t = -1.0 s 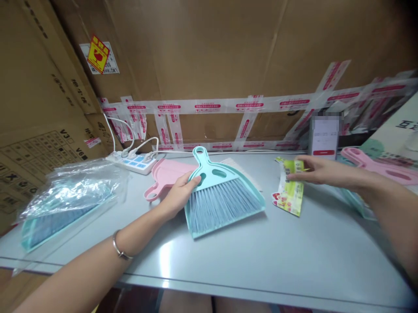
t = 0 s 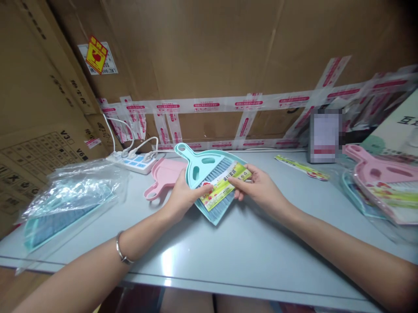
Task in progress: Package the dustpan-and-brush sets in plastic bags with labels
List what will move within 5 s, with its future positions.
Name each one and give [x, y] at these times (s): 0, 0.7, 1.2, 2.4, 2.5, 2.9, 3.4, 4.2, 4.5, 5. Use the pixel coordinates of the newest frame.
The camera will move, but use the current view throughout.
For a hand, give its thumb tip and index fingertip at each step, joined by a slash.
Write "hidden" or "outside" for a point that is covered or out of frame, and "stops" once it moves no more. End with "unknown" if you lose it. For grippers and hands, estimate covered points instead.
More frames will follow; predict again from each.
teal dustpan: [213, 181] [229, 177] [231, 181] [221, 197] [221, 198] [231, 180] [238, 170] [225, 168] [225, 168] [228, 176]
teal brush with blue bristles: [209, 176] [224, 172] [226, 174] [215, 187] [216, 187] [226, 173] [232, 166] [221, 164] [221, 164] [224, 171]
yellow-green paper label: [223, 185] [238, 181] [244, 185] [232, 197] [231, 199] [237, 191] [245, 186] [227, 186] stops
clear plastic bag: [78, 187] [78, 187] [68, 184] [210, 174] [211, 174] [222, 164] [224, 156] [219, 159] [220, 160] [226, 172]
left hand: [214, 184]/[202, 167] [191, 173]/[187, 169] [100, 177]/[95, 179] [207, 178]/[208, 179] [208, 179]/[209, 179] [215, 186]/[217, 183] [196, 165]/[202, 171] [209, 181]/[201, 168] [208, 179]/[200, 168] [208, 178]/[202, 174]
right hand: [225, 177]/[234, 176] [236, 174]/[235, 169] [242, 177]/[238, 171] [228, 191]/[224, 187] [227, 193]/[223, 187] [235, 185]/[235, 173] [243, 178]/[244, 164] [244, 175]/[241, 174] [244, 175]/[253, 170] [244, 178]/[240, 180]

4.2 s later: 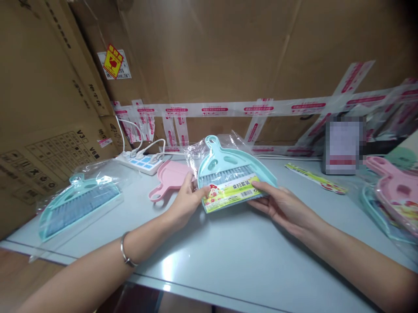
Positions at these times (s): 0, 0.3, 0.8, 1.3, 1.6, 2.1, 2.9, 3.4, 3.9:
teal dustpan: [230, 174] [230, 174] [233, 182] [231, 182] [230, 181] [228, 180] [228, 176] stops
teal brush with blue bristles: [226, 170] [226, 170] [230, 177] [229, 176] [227, 175] [225, 173] [224, 173] stops
yellow-green paper label: [232, 193] [230, 192] [231, 192] [229, 192] [229, 188] [229, 193] [230, 195] [226, 186] [229, 184]
clear plastic bag: [224, 165] [225, 166] [231, 179] [232, 180] [230, 183] [229, 181] [227, 178] stops
left hand: [213, 186]/[206, 173] [212, 184]/[205, 172] [213, 183]/[207, 179] [221, 204]/[212, 177] [215, 185]/[209, 180] [215, 187]/[208, 181] [214, 187]/[214, 184] [203, 174]/[205, 180] [212, 182]/[211, 180]
right hand: [250, 183]/[248, 181] [250, 183]/[260, 178] [249, 186]/[246, 187] [248, 188]/[244, 188] [247, 184]/[244, 189] [248, 187]/[243, 181] [249, 186]/[244, 176] [246, 185]/[240, 184] [244, 190]/[244, 194]

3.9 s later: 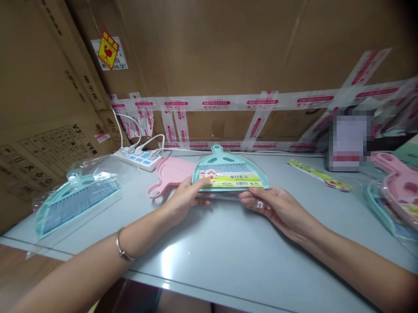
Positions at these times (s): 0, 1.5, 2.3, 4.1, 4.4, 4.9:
teal brush with blue bristles: [224, 166] [230, 165] [226, 170] hidden outside outside
yellow-green paper label: [230, 181] [232, 176] [233, 184] hidden outside outside
left hand: [213, 178]/[212, 176] [217, 201]/[218, 181] [213, 189]/[215, 192] [211, 182]/[211, 168] [206, 176]/[206, 166] [175, 167]/[170, 164]
right hand: [246, 187]/[246, 191] [259, 177]/[262, 183] [256, 180]/[265, 171] unknown

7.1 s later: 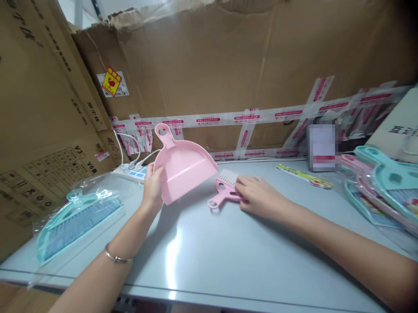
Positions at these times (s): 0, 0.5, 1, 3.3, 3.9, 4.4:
pink dustpan: [183, 170] [203, 188] [231, 208] [222, 200] [217, 190] [218, 190]
pink brush with white bristles: [228, 189] [242, 191] [231, 204] [220, 193] [212, 183] [211, 184]
yellow-green paper label: [304, 176] [304, 176] [304, 176] hidden [225, 191] [226, 190]
left hand: [164, 167]/[163, 162] [192, 175]/[195, 173] [218, 192]/[219, 188] [203, 180]/[207, 184] [201, 178]/[204, 178] [221, 193]/[207, 181]
right hand: [242, 196]/[240, 199] [257, 169]/[259, 181] [238, 185]/[239, 190] unknown

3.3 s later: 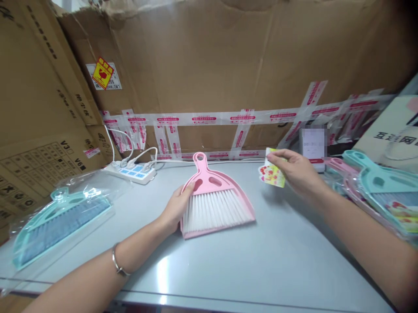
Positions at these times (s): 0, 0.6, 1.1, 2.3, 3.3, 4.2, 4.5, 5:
pink dustpan: [216, 202] [210, 192] [210, 192] [229, 189] [269, 168] [260, 185] [255, 190] [247, 202]
pink brush with white bristles: [213, 194] [205, 184] [205, 185] [222, 181] [262, 164] [252, 178] [247, 185] [239, 197]
yellow-green paper label: hidden [217, 193] [219, 192] [234, 187] [277, 167] [266, 179] [259, 188] [251, 200]
clear plastic bag: [69, 197] [69, 197] [69, 197] [85, 186] [178, 212] [184, 189] [184, 190] [191, 181]
left hand: [197, 180]/[200, 184] [195, 178]/[198, 178] [215, 194]/[201, 181] [143, 185]/[139, 172] [190, 202]/[190, 191] [172, 180]/[169, 181] [190, 191]/[183, 192] [196, 187]/[196, 191]

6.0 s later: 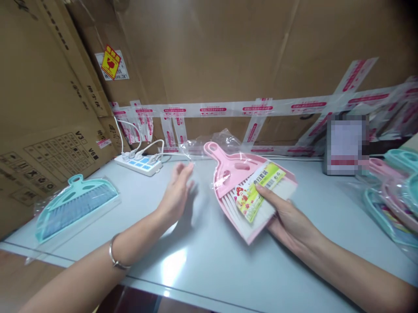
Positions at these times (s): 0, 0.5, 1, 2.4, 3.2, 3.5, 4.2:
pink dustpan: [248, 191] [243, 193] [244, 199] [233, 190] [229, 182] [229, 182] [229, 191]
pink brush with white bristles: [241, 182] [236, 184] [237, 189] [229, 183] [225, 176] [225, 176] [226, 184]
yellow-green paper label: [258, 190] [250, 193] [249, 206] [230, 191] [229, 184] [230, 183] [228, 194]
clear plastic bag: [222, 163] [230, 175] [235, 182] [235, 184] [231, 183] [232, 184] [234, 193]
left hand: [189, 165]/[188, 158] [234, 201]/[220, 180] [224, 207]/[219, 180] [221, 203]/[216, 183] [218, 199]/[210, 187] [214, 197]/[200, 177] [217, 222]/[222, 229]
right hand: [254, 186]/[253, 177] [247, 190]/[246, 184] [267, 178]/[254, 178] [250, 192]/[246, 183] [250, 195]/[251, 200] [250, 191]/[256, 203] [257, 200]/[277, 207]

